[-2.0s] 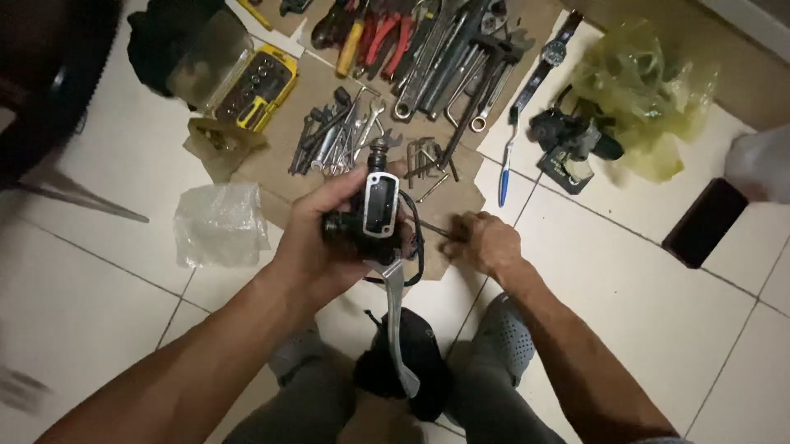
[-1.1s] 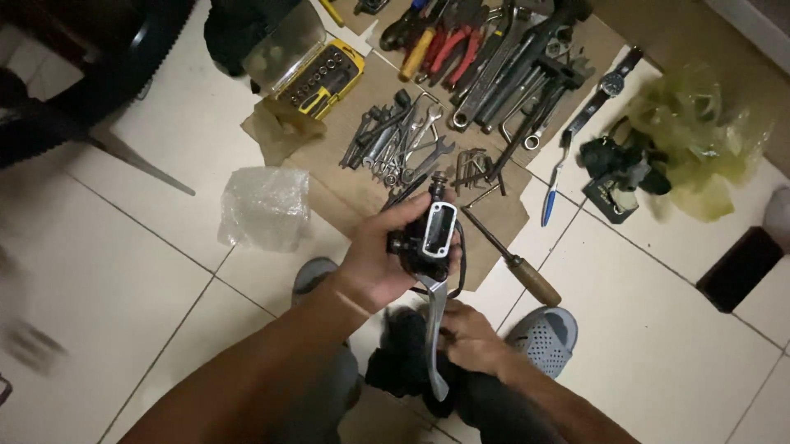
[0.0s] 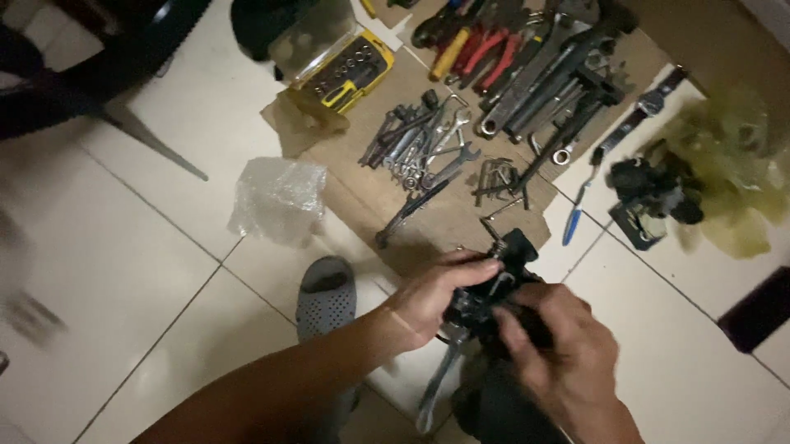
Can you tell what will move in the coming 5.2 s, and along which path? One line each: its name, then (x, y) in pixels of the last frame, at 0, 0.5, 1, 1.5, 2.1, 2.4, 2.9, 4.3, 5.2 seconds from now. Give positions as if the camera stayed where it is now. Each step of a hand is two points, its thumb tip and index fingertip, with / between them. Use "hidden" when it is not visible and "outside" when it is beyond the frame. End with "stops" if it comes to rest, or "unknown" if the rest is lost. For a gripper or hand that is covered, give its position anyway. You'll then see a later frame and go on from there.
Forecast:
black brake master cylinder with silver lever: (475, 306) (456, 297) (416, 301) (403, 295) (383, 276) (370, 247) (434, 251) (458, 254) (467, 254)
black cleaning rag: (515, 302) (508, 302) (458, 318) (452, 327) stops
thin dark metal tweezers: hidden hidden hidden hidden (381, 155) (429, 147) (535, 282) (529, 294) (524, 311)
left hand: (497, 267)/(505, 268) (466, 253)/(485, 260) (423, 254)/(439, 271) (407, 251)/(429, 260) (383, 230)/(405, 241) (367, 193)/(391, 213) (434, 191)/(451, 199) (457, 197)/(478, 205) (464, 198)/(490, 201)
right hand: (501, 319)/(510, 297) (548, 299)/(554, 300) (473, 270)/(472, 270) (421, 169)/(390, 131) (397, 159)/(391, 149) (423, 152)/(423, 130) (501, 287)/(504, 261) (496, 283)/(498, 259) (495, 291)/(498, 272)

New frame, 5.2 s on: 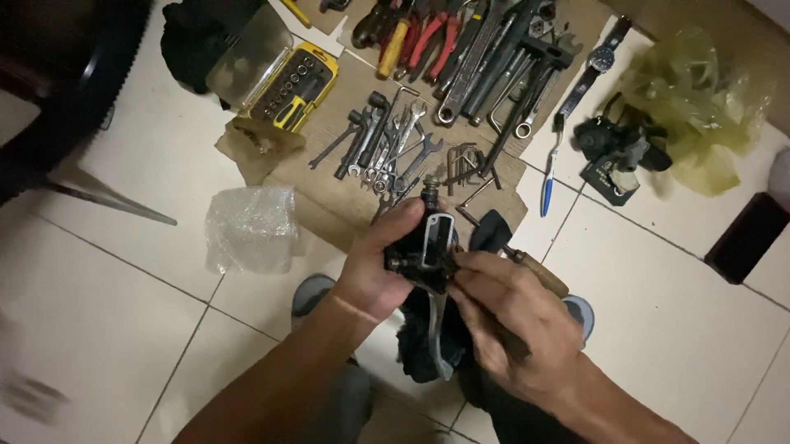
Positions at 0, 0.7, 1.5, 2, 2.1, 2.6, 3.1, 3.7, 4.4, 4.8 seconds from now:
thin dark metal tweezers: (491, 314) (504, 299) (478, 290) (521, 276) (512, 282) (502, 283) (495, 283) (514, 264) (521, 270) (517, 264)
left hand: (416, 206)/(444, 203) (419, 210)/(437, 206) (420, 213)/(438, 217) (410, 211)/(435, 210) (413, 213)/(433, 209) (414, 213)/(435, 209) (416, 217)/(436, 214) (424, 299)/(430, 227) (413, 215)/(433, 211) (414, 217)/(440, 218)
right hand: (460, 299)/(459, 280) (466, 284)/(476, 267) (452, 312)/(446, 293) (488, 278)/(497, 255) (480, 281)/(486, 259) (466, 277)/(476, 257) (463, 276)/(467, 262) (474, 273)/(475, 264) (480, 275)/(481, 263) (475, 271)/(477, 253)

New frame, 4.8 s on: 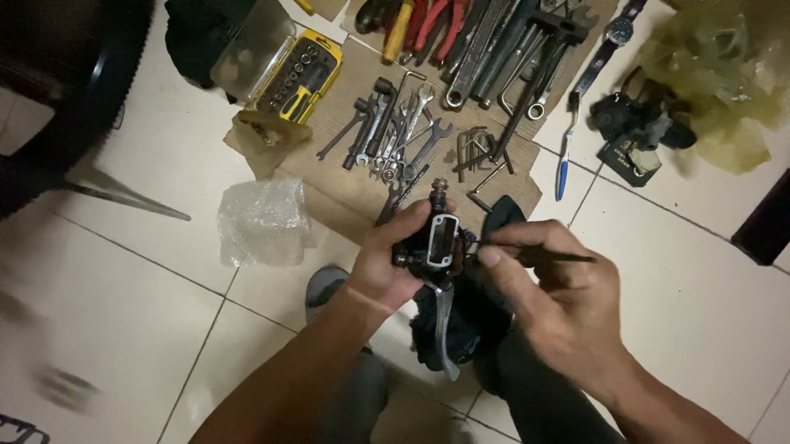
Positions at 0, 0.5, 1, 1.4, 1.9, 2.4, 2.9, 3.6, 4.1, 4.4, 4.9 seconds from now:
black brake master cylinder with silver lever: (437, 261) (437, 265) (440, 277) (440, 287) (430, 284) (405, 264) (408, 265) (424, 272) (426, 278) (428, 283) (435, 286)
black cleaning rag: (462, 316) (462, 316) (462, 316) (462, 316) (462, 316) (462, 316) (465, 305) (457, 297) (441, 312) (440, 313) (445, 303)
thin dark metal tweezers: (531, 252) (489, 272) (528, 245) (500, 249) (500, 237) (489, 245) (484, 239) hidden hidden hidden hidden
left hand: (423, 207)/(449, 206) (442, 269)/(439, 219) (438, 224)/(453, 234) (441, 235)/(452, 244) (434, 229)/(448, 241) (401, 215)/(420, 218) (400, 219)/(419, 218) (425, 228)/(439, 230) (430, 232)/(440, 234) (438, 238)/(449, 241) (439, 242)/(450, 246)
right hand: (486, 260)/(488, 242) (461, 271)/(462, 256) (492, 254)/(486, 252) (486, 257)/(481, 267) (465, 240)/(468, 237) (486, 267)/(477, 244) (498, 255)/(518, 249) (481, 262)/(484, 247) (460, 281)/(440, 257) (465, 283)/(446, 280) (466, 269)/(469, 245)

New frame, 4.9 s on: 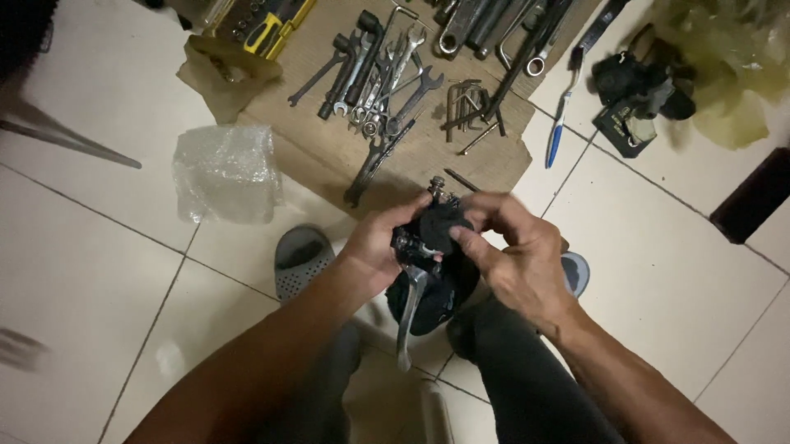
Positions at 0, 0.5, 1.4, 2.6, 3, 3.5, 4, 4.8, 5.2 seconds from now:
black brake master cylinder with silver lever: (417, 250) (417, 250) (414, 252) (421, 234) (418, 236) (411, 237) (411, 242) stops
black cleaning rag: (436, 274) (415, 277) (421, 285) (428, 279) (433, 280) (437, 273) (439, 276) (431, 287) (433, 283)
left hand: (424, 204)/(435, 209) (427, 194)/(444, 212) (431, 204)/(440, 214) (440, 187)/(435, 188) (431, 195)/(443, 188) (416, 177)/(434, 202) (421, 178)/(437, 205) (426, 195)/(443, 222) (433, 199)/(446, 211)
right hand: (452, 234)/(459, 208) (445, 234)/(455, 187) (437, 255)/(432, 241) (444, 220)/(447, 216) (442, 237)/(440, 225) (469, 239)/(469, 224) (459, 240)/(463, 230) (424, 270)/(437, 236) (435, 273)/(447, 229)

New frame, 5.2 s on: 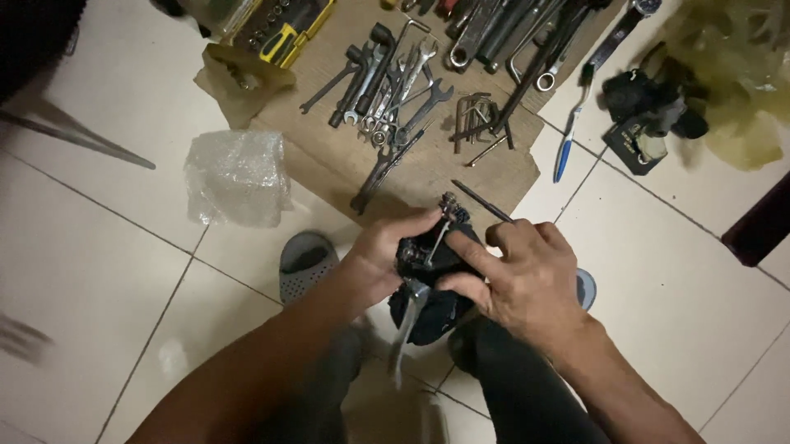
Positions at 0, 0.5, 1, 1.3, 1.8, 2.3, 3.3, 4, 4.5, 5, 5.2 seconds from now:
black brake master cylinder with silver lever: (421, 257) (419, 258) (419, 259) (423, 259) (426, 260) (421, 256) (421, 259) (421, 263) (377, 249) (357, 239) (358, 243)
black cleaning rag: (438, 296) (437, 300) (441, 291) (447, 293) (452, 283) (438, 289) (446, 288) (442, 293) (431, 274) (417, 286) (404, 306)
left hand: (442, 212)/(454, 224) (440, 207)/(452, 226) (434, 209)/(456, 222) (441, 208)/(458, 220) (439, 223)/(461, 229) (437, 196)/(461, 224) (429, 211)/(449, 230) (443, 215)/(451, 226) (371, 200)/(393, 210) (343, 192)/(370, 196) (346, 195)/(376, 200)
right hand: (441, 286)/(455, 242) (450, 281)/(457, 242) (455, 270)/(461, 236) (456, 264)/(461, 251) (472, 250)/(481, 250) (438, 272)/(445, 244) (435, 290)/(438, 240) (428, 283)/(450, 290) (445, 259)/(458, 242) (439, 268)/(435, 266) (407, 292)/(417, 289)

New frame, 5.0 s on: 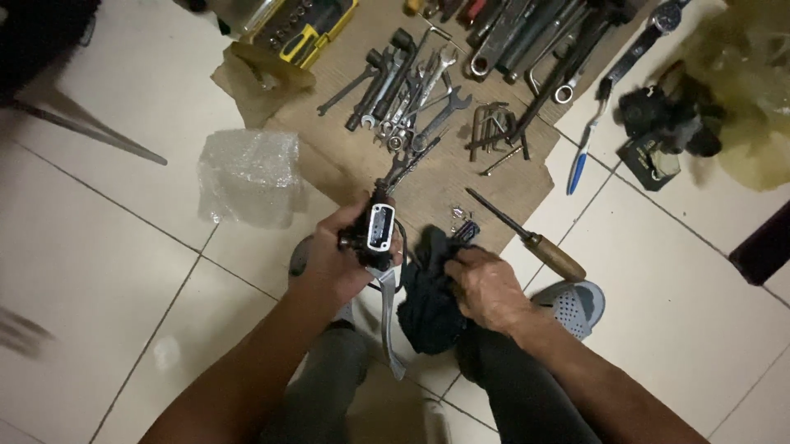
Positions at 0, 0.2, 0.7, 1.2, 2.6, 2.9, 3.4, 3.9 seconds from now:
black brake master cylinder with silver lever: (377, 247) (376, 251) (373, 250) (381, 251) (398, 263) (408, 257) (438, 250) (444, 248)
black cleaning rag: (432, 296) (422, 317) (425, 314) (434, 309) (449, 309) (439, 314) (443, 317) (440, 322)
small black reservoir cap: (465, 232) (465, 232) (465, 232) (465, 232) (491, 238) stops
left hand: (365, 199)/(391, 204) (366, 202)/(395, 208) (363, 205)/(387, 207) (371, 205)/(399, 213) (397, 214)/(416, 228) (411, 203)/(429, 226) (452, 192)/(461, 225) (470, 197)/(475, 230)
right hand: (452, 278)/(449, 276) (423, 301)/(432, 299) (457, 308)/(443, 286) (445, 323)/(449, 321) (478, 252)/(498, 229) (450, 293)/(456, 273) (476, 302)/(474, 299) (469, 301)/(473, 307)

